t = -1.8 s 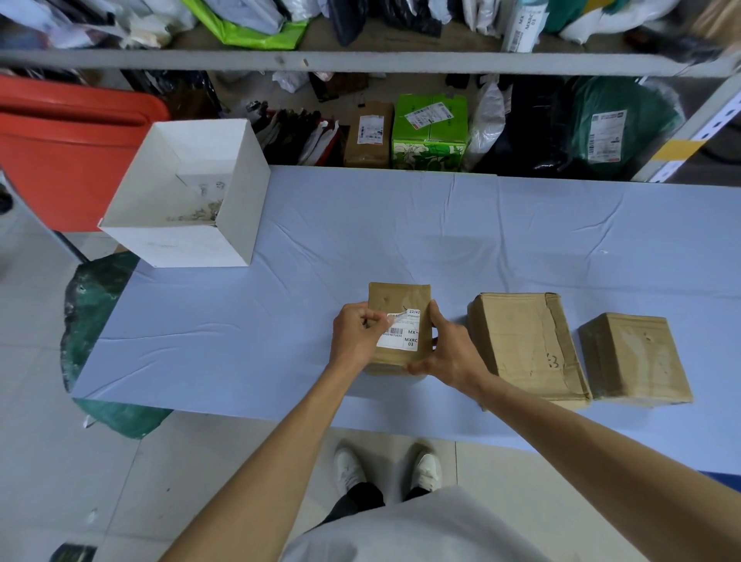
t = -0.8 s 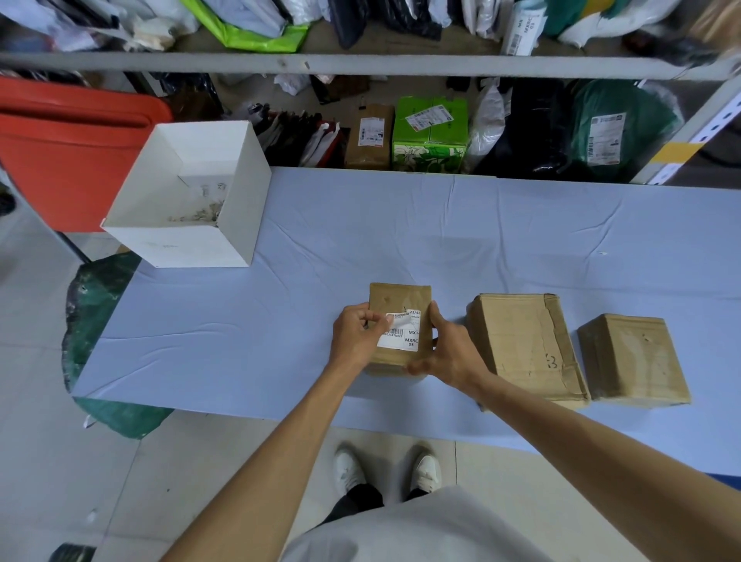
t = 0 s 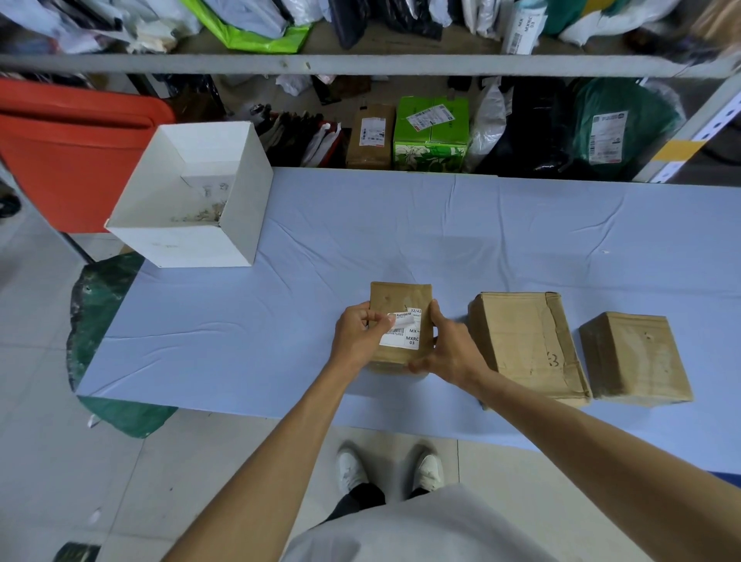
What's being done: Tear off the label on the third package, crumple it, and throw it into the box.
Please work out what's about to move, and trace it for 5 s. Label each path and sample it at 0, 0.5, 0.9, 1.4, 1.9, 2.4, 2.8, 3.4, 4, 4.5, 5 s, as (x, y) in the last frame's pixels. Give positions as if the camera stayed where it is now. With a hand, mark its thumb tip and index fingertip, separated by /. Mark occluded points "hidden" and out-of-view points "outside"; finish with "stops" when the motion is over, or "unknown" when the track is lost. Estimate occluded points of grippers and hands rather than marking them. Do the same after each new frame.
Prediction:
white shipping label: (402, 329) (402, 329) (401, 329) (400, 329) (401, 330) (401, 330) (401, 329) (403, 330) (392, 312) (377, 305) (359, 280)
left hand: (392, 316)/(392, 324) (392, 318)/(394, 321) (391, 319)/(393, 317) (390, 316)/(394, 313) (393, 316)/(395, 318) (392, 315)/(397, 317) (392, 314)/(396, 316) (393, 313)/(398, 313) (384, 308)/(376, 305) (369, 312)/(359, 302) (384, 331)/(376, 285)

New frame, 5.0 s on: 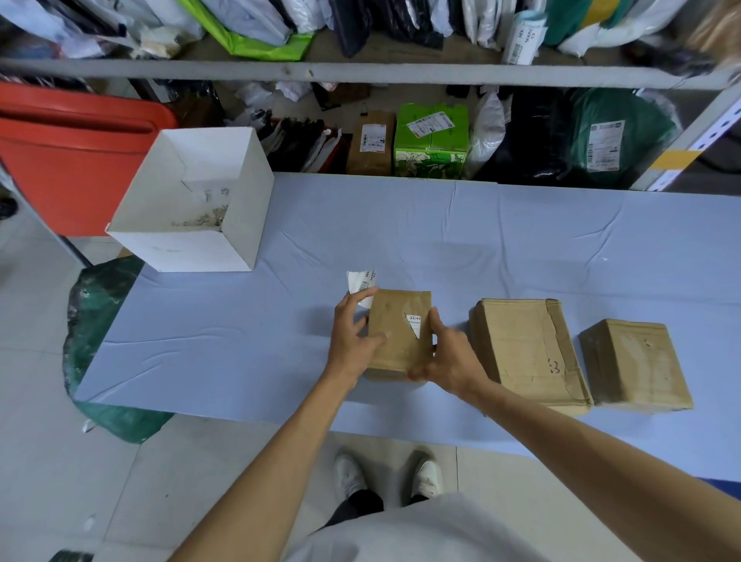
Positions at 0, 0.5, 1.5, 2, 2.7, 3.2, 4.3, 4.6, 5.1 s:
left hand: (386, 337)/(378, 291) (405, 344)/(399, 306) (399, 332)/(399, 310) (406, 329)/(402, 315) (400, 313)/(400, 313) stops

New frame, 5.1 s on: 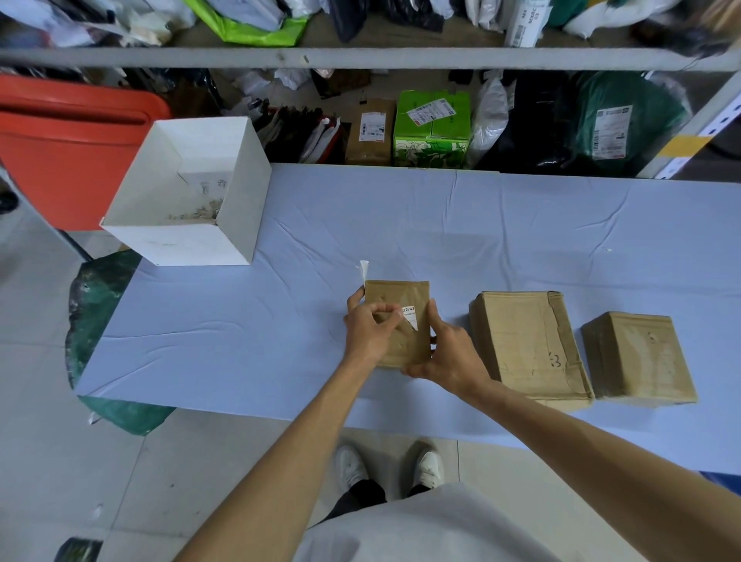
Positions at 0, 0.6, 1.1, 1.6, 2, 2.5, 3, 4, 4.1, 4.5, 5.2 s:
white shipping label: (364, 272) (352, 291) (347, 290) (344, 290) (343, 290) (358, 281) (364, 282) (364, 280) (363, 279) (353, 292) (363, 293)
left hand: (403, 310)/(401, 310) (351, 299)/(353, 299) (344, 300)/(342, 299) (343, 304)/(339, 298) (368, 329)/(353, 306) (384, 342)/(363, 298) (388, 345)/(371, 296) (386, 334)/(370, 293) (380, 334)/(368, 294) (356, 312)/(353, 300) (362, 308)/(363, 299)
right hand: (401, 370)/(433, 295) (396, 375)/(419, 310) (400, 375)/(416, 317) (399, 376)/(414, 325) (397, 377)/(420, 294) (402, 332)/(413, 291) (397, 338)/(417, 291) (382, 325)/(420, 294) (398, 308)/(419, 291) (405, 308)/(412, 292) (415, 309)/(425, 278)

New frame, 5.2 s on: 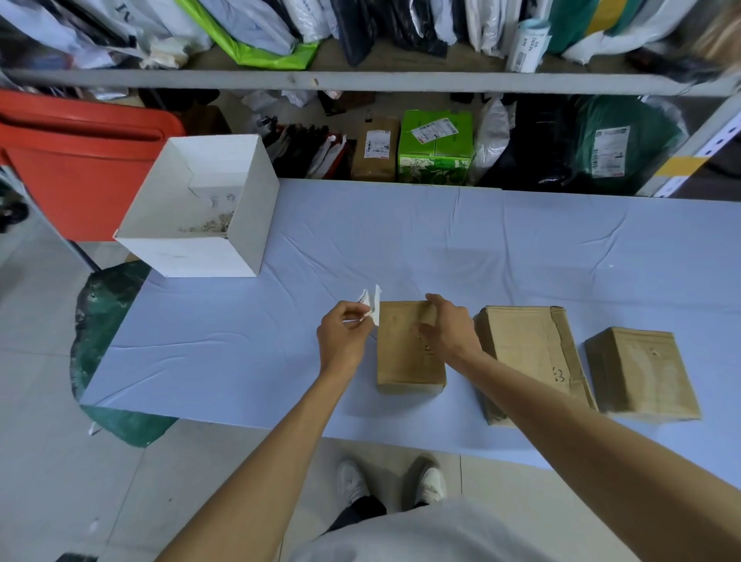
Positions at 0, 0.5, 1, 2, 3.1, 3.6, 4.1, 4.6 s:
white shipping label: (369, 306) (387, 295) (390, 282) (401, 289) (374, 279) (374, 270) (372, 278) (363, 277)
left hand: (368, 321)/(369, 312) (387, 309)/(383, 295) (388, 285)/(381, 282) (408, 294)/(398, 284) (383, 280)/(376, 276) (377, 270)/(372, 268) (375, 283)/(372, 282) (364, 274)/(363, 273)
right hand: (420, 322)/(429, 292) (405, 294)/(400, 275) (392, 285)/(396, 278) (404, 295)/(400, 298) (382, 273)/(376, 278) (378, 264)/(378, 261) (380, 278)/(379, 283) (366, 284)/(373, 281)

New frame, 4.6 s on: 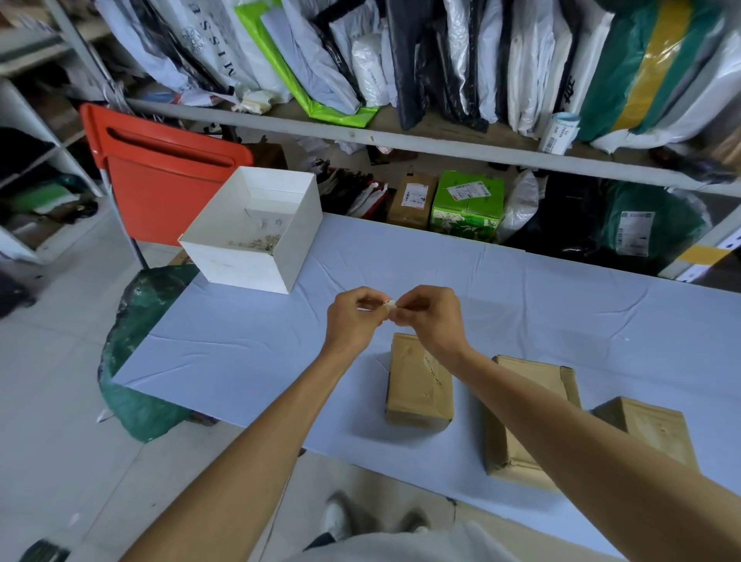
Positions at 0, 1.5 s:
left hand: (391, 303)/(390, 302) (216, 202)/(221, 197)
right hand: (391, 312)/(397, 310) (247, 202)/(244, 194)

